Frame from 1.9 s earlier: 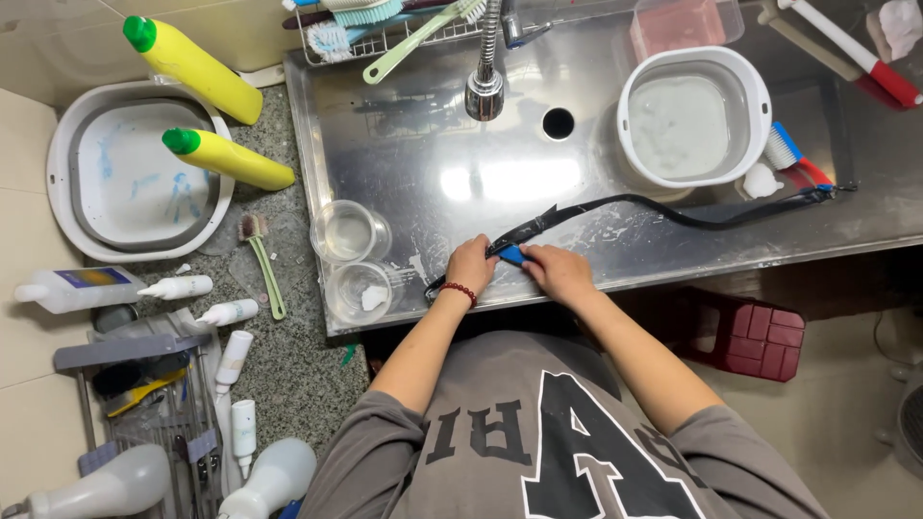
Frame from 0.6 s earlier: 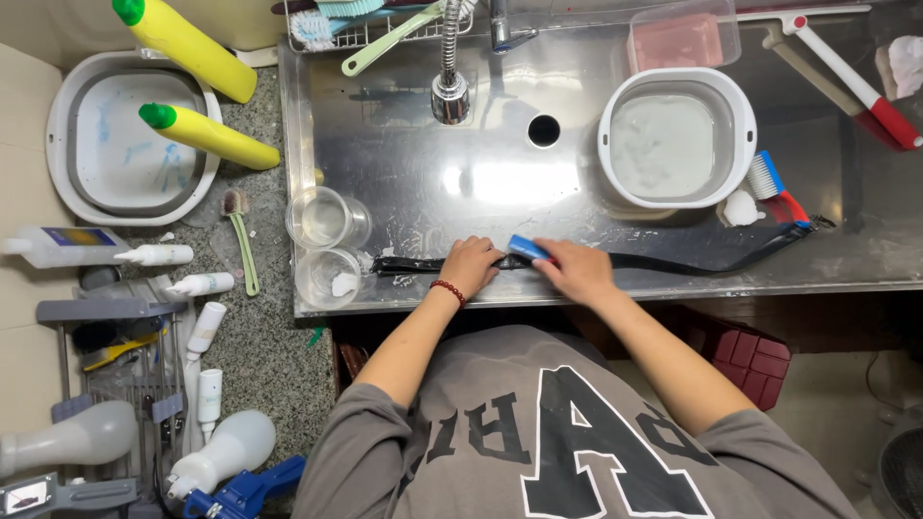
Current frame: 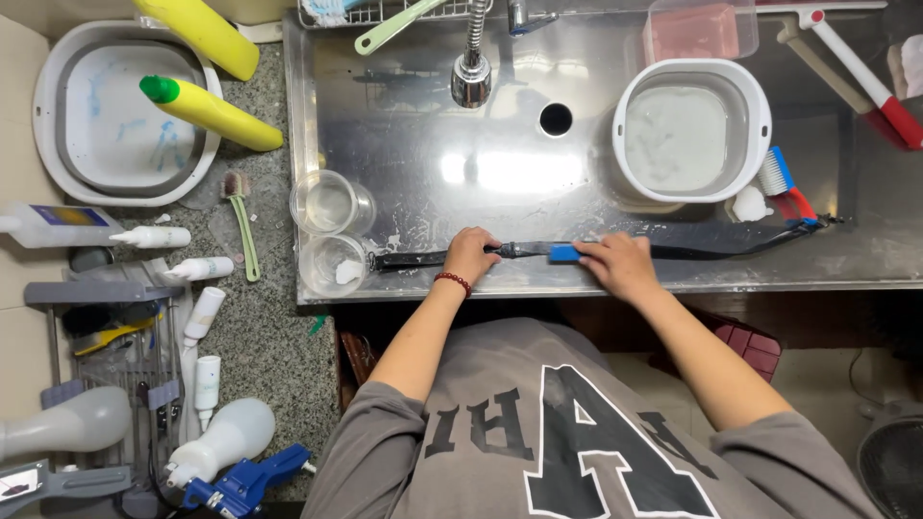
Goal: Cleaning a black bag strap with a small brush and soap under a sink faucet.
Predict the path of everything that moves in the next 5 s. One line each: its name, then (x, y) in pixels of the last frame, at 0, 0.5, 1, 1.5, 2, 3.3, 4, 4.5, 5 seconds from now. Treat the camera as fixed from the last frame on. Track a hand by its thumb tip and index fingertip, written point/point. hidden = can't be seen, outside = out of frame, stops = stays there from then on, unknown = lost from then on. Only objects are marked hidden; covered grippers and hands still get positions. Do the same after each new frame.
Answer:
black bag strap: (545, 249) (618, 242) (600, 241) (602, 239) (599, 228) (597, 237) (580, 241) (605, 240) (586, 249)
small blue brush with red handle: (575, 255) (539, 252) (525, 254) (527, 256) (542, 253) (541, 259) (633, 237) (598, 254) (716, 195)
left hand: (497, 260)/(497, 246) (499, 257)/(498, 243) (496, 262)/(489, 237) (493, 256)/(488, 232) (497, 263)/(502, 243) (503, 268)/(510, 256) (488, 267)/(491, 255) (503, 269)/(506, 254) (527, 263)/(515, 264)
right hand: (574, 261)/(567, 247) (554, 259)/(550, 245) (527, 263)/(526, 245) (531, 264)/(532, 249) (546, 261)/(547, 244) (544, 269)/(544, 251) (633, 244)/(638, 228) (606, 262)/(607, 242) (710, 202)/(722, 179)

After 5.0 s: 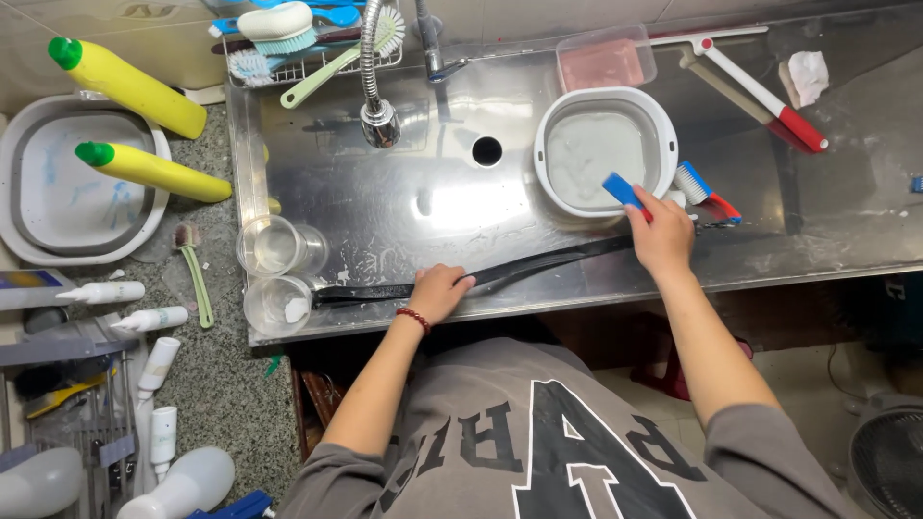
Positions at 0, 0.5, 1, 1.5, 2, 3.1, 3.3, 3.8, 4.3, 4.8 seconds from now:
black bag strap: (526, 265) (477, 262) (458, 263) (479, 257) (464, 265) (470, 270) (466, 273) (457, 279) (463, 272) (416, 291)
small blue brush with red handle: (632, 200) (616, 148) (516, 239) (441, 279) (532, 252) (609, 240) (542, 254) (598, 236) (415, 298) (432, 278)
left hand: (472, 285)/(462, 288) (419, 279)/(407, 284) (416, 273)/(411, 279) (410, 271)/(411, 279) (408, 281)/(401, 288) (406, 286)/(397, 287) (407, 289)/(397, 290) (385, 300)/(374, 301) (379, 294)/(383, 298) (375, 298)/(377, 298)
right hand: (628, 208)/(635, 185) (612, 158)/(617, 140) (516, 246)/(518, 228) (455, 280)/(455, 266) (518, 259)/(523, 246) (609, 244)/(612, 232) (547, 260)/(547, 248) (596, 243)/(603, 230) (422, 302)/(420, 289) (434, 282)/(433, 270)

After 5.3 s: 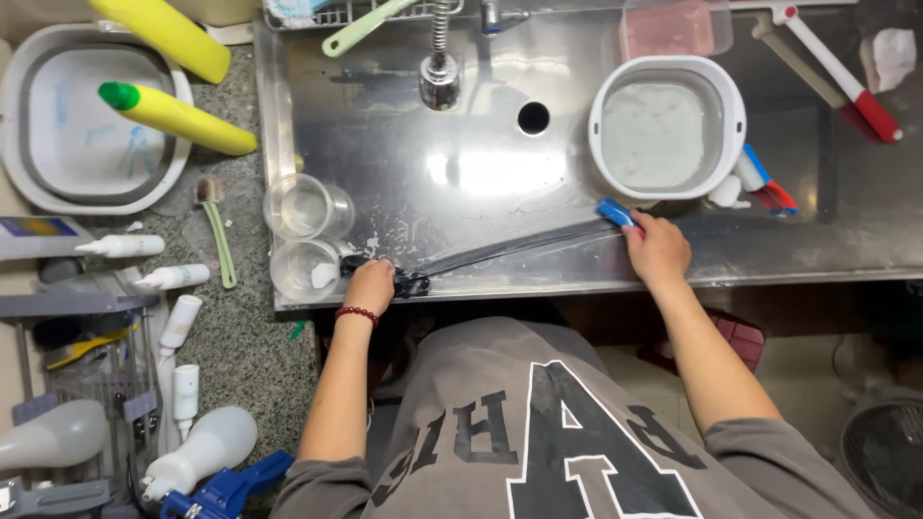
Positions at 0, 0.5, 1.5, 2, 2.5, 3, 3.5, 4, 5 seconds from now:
black bag strap: (483, 254) (520, 242) (487, 257) (437, 270) (440, 267) (440, 267) (446, 266) (371, 277) (402, 267)
small blue brush with red handle: (626, 221) (664, 223) (653, 228) (579, 250) (576, 251) (589, 251) (621, 242) (613, 244) (635, 246)
chrome faucet lever: (490, 14) (490, 14) (490, 14) (490, 14) (490, 14) (490, 14) (490, 14) (490, 14) outside
left hand: (392, 267)/(390, 270) (510, 249)/(509, 239) (464, 261)/(463, 257) (517, 263)/(526, 259) (517, 262)/(522, 257) (516, 260)/(519, 256) (528, 268)/(531, 251) (453, 255)/(449, 251) (394, 275)/(377, 258)
right hand: (626, 227)/(632, 213) (636, 234)/(643, 220) (636, 234)/(648, 223) (578, 255)/(578, 240) (575, 258)/(572, 244) (589, 257)/(587, 244) (613, 252)/(614, 235) (609, 255)/(611, 226) (465, 32)/outside

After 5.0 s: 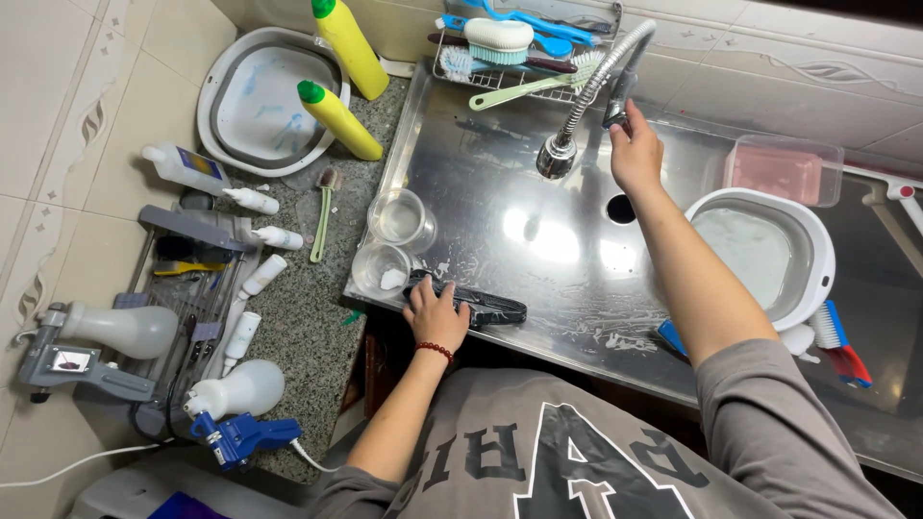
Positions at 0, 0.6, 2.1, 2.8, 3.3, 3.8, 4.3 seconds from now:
black bag strap: (476, 304) (478, 311) (540, 251) (560, 254) (560, 251) (546, 252) (496, 178)
chrome faucet spray head on flexible hose: (557, 156) (556, 163) (563, 174) stops
left hand: (467, 308)/(457, 287) (455, 308)/(438, 282) (549, 196)/(558, 196) (538, 189)/(535, 166) (545, 213)/(552, 209) (515, 184)/(527, 175) (405, 88)/(414, 88)
right hand: (614, 127)/(631, 98) (541, 186)/(551, 158) (560, 217)/(545, 214) (566, 252)/(558, 241) (568, 214)/(563, 207) (526, 227)/(533, 193) (531, 235)/(531, 223)

